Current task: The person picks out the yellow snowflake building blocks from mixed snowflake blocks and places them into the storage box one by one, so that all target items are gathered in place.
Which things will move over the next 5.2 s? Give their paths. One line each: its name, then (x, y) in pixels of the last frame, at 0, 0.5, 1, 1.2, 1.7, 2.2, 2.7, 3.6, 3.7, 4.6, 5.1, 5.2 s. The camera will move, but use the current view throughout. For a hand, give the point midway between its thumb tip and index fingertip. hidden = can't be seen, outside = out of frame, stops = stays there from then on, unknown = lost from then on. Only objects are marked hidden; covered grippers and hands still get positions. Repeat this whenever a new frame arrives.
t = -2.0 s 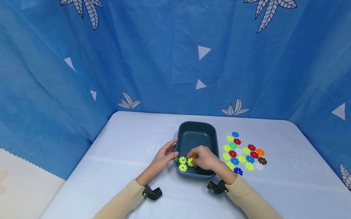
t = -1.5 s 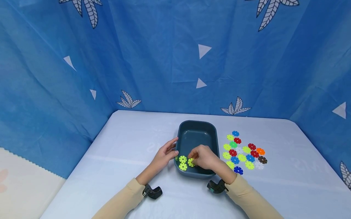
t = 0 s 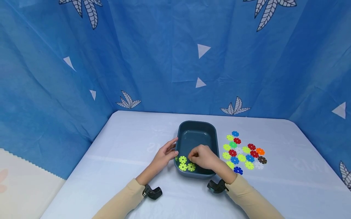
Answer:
right hand: (189, 161) (190, 156) (213, 138) (226, 137) (245, 143) (251, 145) (250, 147) (248, 151) stops

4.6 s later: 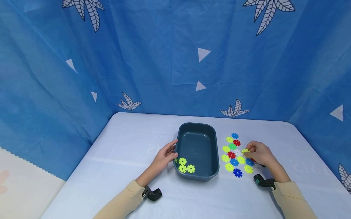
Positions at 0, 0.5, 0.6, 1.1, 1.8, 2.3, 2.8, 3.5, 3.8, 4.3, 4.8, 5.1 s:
yellow snowflake block: (246, 151) (246, 151) (246, 151) (247, 150) (246, 148) (243, 150) (237, 148) (216, 145) (204, 148) (195, 155) (191, 158) (192, 158)
right hand: (248, 154) (248, 153) (248, 153) (248, 151) (246, 148) (244, 150) (238, 147) (217, 143) (206, 147) (196, 154) (193, 157) (193, 158)

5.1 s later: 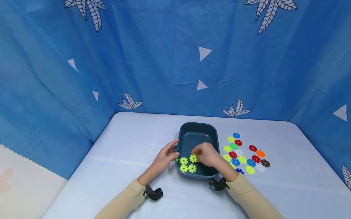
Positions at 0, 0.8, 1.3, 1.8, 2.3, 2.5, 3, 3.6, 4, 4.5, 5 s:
right hand: (194, 158) (194, 158) (193, 158) (193, 156) (193, 156) (192, 156) (191, 155) (221, 147) (247, 159) (254, 166) (253, 169)

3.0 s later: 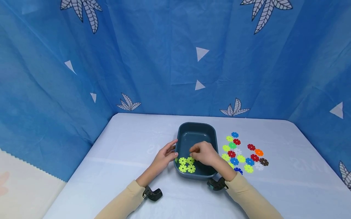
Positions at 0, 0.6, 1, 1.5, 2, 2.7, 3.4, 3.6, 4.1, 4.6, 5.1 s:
right hand: (190, 155) (220, 147) (245, 159) (253, 165) (252, 168) (250, 171) (250, 172) (250, 170) (249, 168) (248, 165) (248, 165)

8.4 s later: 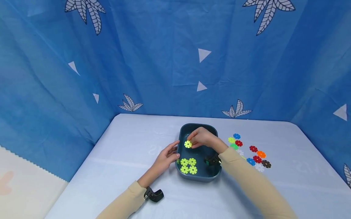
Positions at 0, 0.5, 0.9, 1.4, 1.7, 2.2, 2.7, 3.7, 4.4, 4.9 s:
yellow snowflake block: (188, 144) (187, 150) (186, 153) stops
right hand: (189, 142) (187, 148) (185, 149) (184, 148) (185, 145) (186, 146) (194, 137) (232, 134) (233, 142) (232, 141)

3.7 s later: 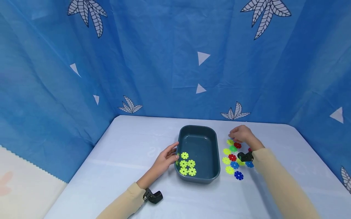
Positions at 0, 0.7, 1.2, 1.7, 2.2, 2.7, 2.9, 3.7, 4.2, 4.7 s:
yellow snowflake block: (230, 142) (229, 141) (229, 141) (232, 139) (231, 140) (230, 139) (229, 136) (211, 130) (196, 134) (190, 141)
right hand: (231, 136) (232, 144) (231, 143) (232, 138) (232, 138) (231, 138) (231, 134) (213, 128) (198, 133) (191, 139)

